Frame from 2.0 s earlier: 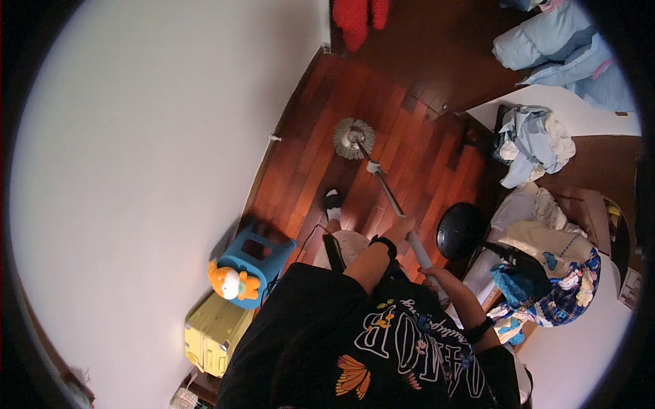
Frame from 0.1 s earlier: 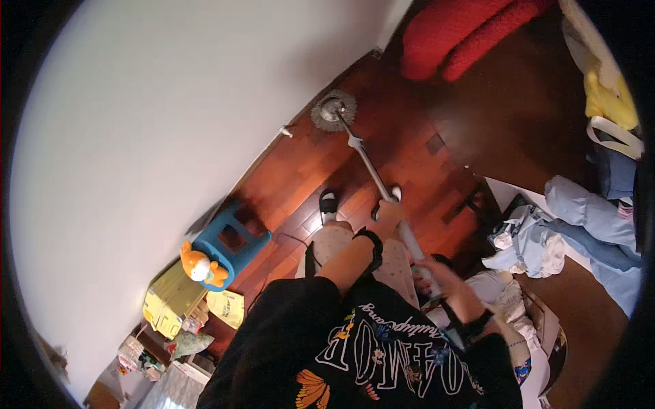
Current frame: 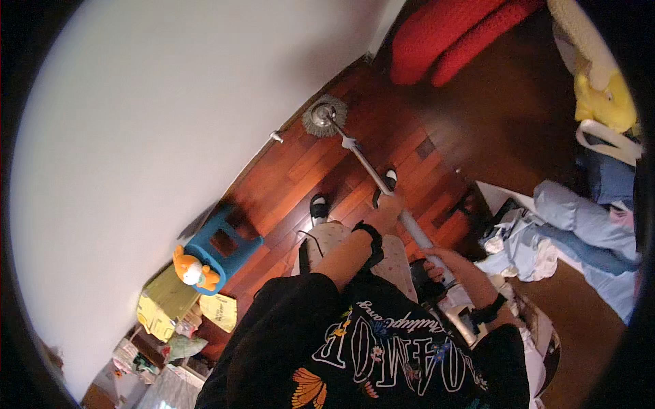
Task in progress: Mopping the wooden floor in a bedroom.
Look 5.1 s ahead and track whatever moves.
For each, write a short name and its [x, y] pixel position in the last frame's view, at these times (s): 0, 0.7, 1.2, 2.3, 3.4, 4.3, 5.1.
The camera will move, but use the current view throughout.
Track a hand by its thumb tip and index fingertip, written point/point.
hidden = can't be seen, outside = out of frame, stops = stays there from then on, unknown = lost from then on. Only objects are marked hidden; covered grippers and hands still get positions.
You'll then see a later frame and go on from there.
spin mop with round head and grey handle: [374, 175] [393, 151] [321, 196] [376, 273] [307, 335] [451, 246] [374, 151]
left hand: [406, 204]/[405, 202] [417, 144]/[417, 146] [350, 186]/[353, 187] [390, 258]/[389, 257] [333, 313]/[333, 310] [444, 253]/[444, 253] [369, 173]/[368, 175]
right hand: [429, 250]/[424, 256] [470, 190]/[455, 173] [372, 251]/[364, 224] [423, 324]/[415, 296] [342, 377]/[338, 363] [461, 307]/[460, 293] [363, 211]/[362, 204]

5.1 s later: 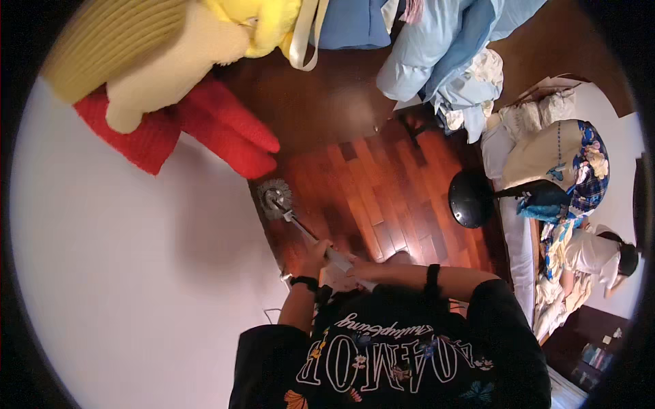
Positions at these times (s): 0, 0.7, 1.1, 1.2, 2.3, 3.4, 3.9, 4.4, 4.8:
spin mop with round head and grey handle: [309, 235] [435, 275] [443, 278] [413, 279] [427, 243] [296, 233] [322, 234] [309, 233] [300, 235]
left hand: [329, 241]/[330, 242] [446, 288]/[443, 286] [448, 280]/[450, 272] [429, 278]/[432, 269] [458, 242]/[456, 245] [314, 224]/[314, 230] [347, 241]/[347, 243] [345, 239]/[344, 245] [336, 248]/[332, 249]
right hand: [346, 272]/[345, 266] [456, 328]/[454, 317] [477, 316]/[472, 301] [465, 309]/[459, 301] [482, 266]/[473, 267] [331, 269]/[331, 259] [368, 281]/[362, 271] [365, 285]/[365, 267] [335, 289]/[339, 272]

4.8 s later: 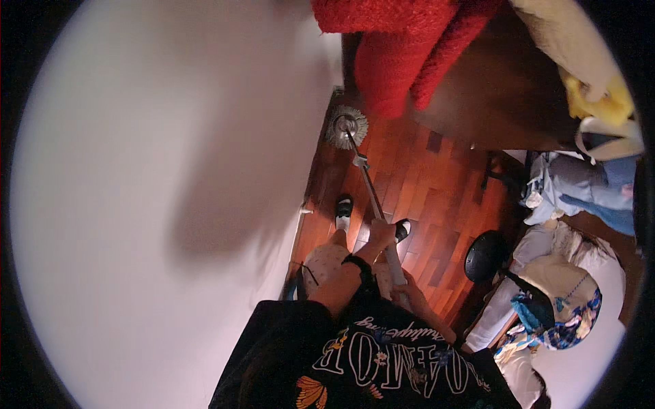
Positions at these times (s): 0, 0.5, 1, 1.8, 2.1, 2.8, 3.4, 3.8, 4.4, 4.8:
spin mop with round head and grey handle: [375, 201] [364, 215] [357, 193] [405, 250] [397, 223] [412, 244] [402, 207] [434, 251] [467, 272] [477, 231]
left hand: [393, 231]/[388, 229] [378, 230]/[374, 233] [381, 221]/[374, 220] [416, 266]/[411, 265] [403, 231]/[400, 235] [419, 267]/[414, 263] [396, 217]/[391, 220] [438, 261]/[433, 264] [457, 289]/[451, 286] [478, 253]/[470, 253]
right hand: [397, 285]/[401, 266] [381, 300]/[389, 277] [368, 282]/[376, 259] [406, 322]/[403, 313] [394, 299]/[405, 274] [416, 320]/[419, 300] [390, 282]/[396, 262] [437, 324]/[439, 305] [449, 334]/[451, 319] [444, 297]/[456, 285]

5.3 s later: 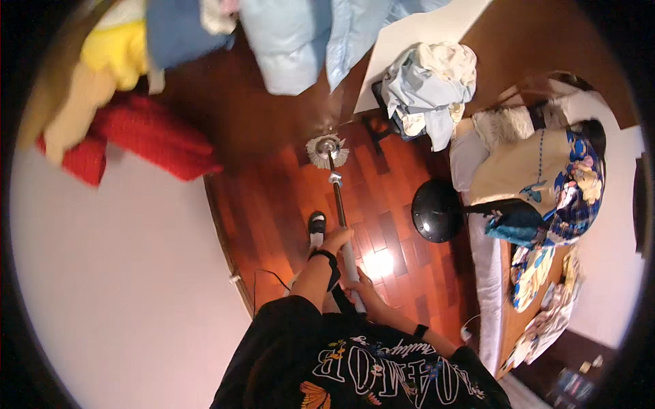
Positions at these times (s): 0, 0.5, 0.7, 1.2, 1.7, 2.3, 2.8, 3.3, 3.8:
spin mop with round head and grey handle: [342, 217] [343, 293] [320, 312] [278, 320] [318, 330] [316, 380] [296, 379] [280, 290] [269, 210]
left hand: [352, 232]/[350, 237] [358, 287]/[361, 287] [342, 301]/[343, 304] [306, 308]/[310, 309] [332, 320]/[334, 319] [323, 357]/[325, 353] [306, 357]/[308, 353] [321, 276]/[317, 269] [313, 214]/[310, 217]
right hand: [348, 288]/[355, 268] [375, 351]/[379, 326] [365, 358]/[364, 335] [317, 364]/[316, 344] [367, 357]/[362, 341] [354, 389]/[344, 378] [324, 393]/[321, 377] [324, 288]/[331, 293] [314, 247]/[312, 235]

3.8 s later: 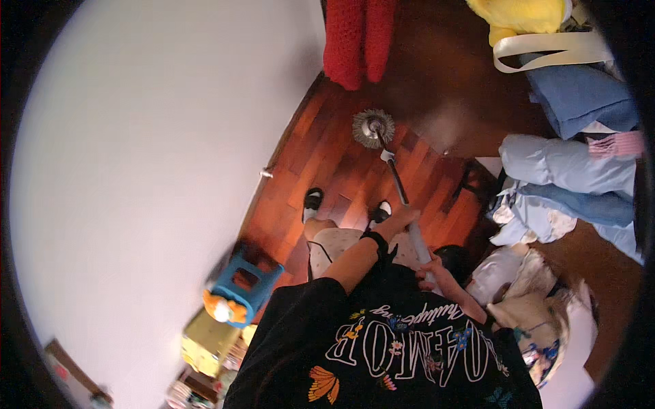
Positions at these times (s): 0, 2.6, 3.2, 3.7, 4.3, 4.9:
spin mop with round head and grey handle: [400, 188] [320, 275] [409, 325] [350, 307] [289, 285] [406, 328]
left hand: [414, 217]/[410, 217] [333, 285]/[330, 280] [402, 338]/[393, 329] [356, 313]/[355, 312] [308, 284]/[306, 287] [407, 333]/[404, 333]
right hand: [427, 262]/[426, 248] [322, 352]/[316, 347] [381, 377]/[379, 375] [332, 363]/[334, 365] [293, 346]/[292, 341] [399, 384]/[399, 374]

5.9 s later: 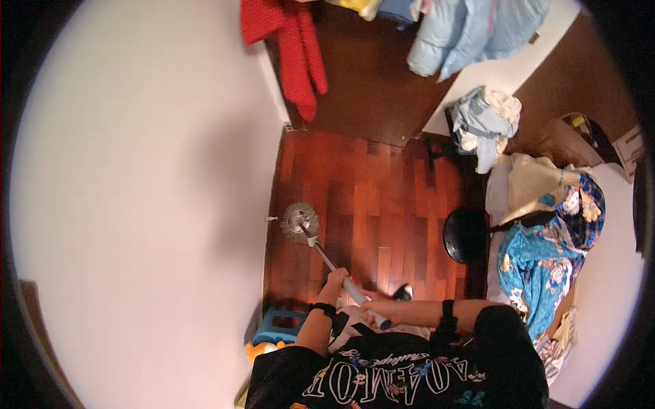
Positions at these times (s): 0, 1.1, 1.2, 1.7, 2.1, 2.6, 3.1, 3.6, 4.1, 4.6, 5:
spin mop with round head and grey handle: [330, 263] [459, 321] [451, 321] [331, 321] [374, 330] [479, 359] [430, 373] [315, 373] [407, 377] [480, 392] [460, 394]
left hand: [349, 270]/[348, 271] [460, 328]/[459, 329] [454, 327]/[453, 326] [340, 318]/[341, 321] [389, 328]/[386, 328] [473, 367]/[472, 365] [436, 379]/[436, 377] [332, 369]/[332, 366] [414, 374]/[413, 375] [477, 396]/[474, 397] [461, 392]/[459, 392]
right hand: [361, 308]/[359, 293] [465, 370]/[464, 368] [466, 370]/[463, 366] [359, 365]/[358, 356] [417, 364]/[408, 361] [482, 395]/[478, 397] outside/[436, 402] outside/[341, 404] outside outside outside

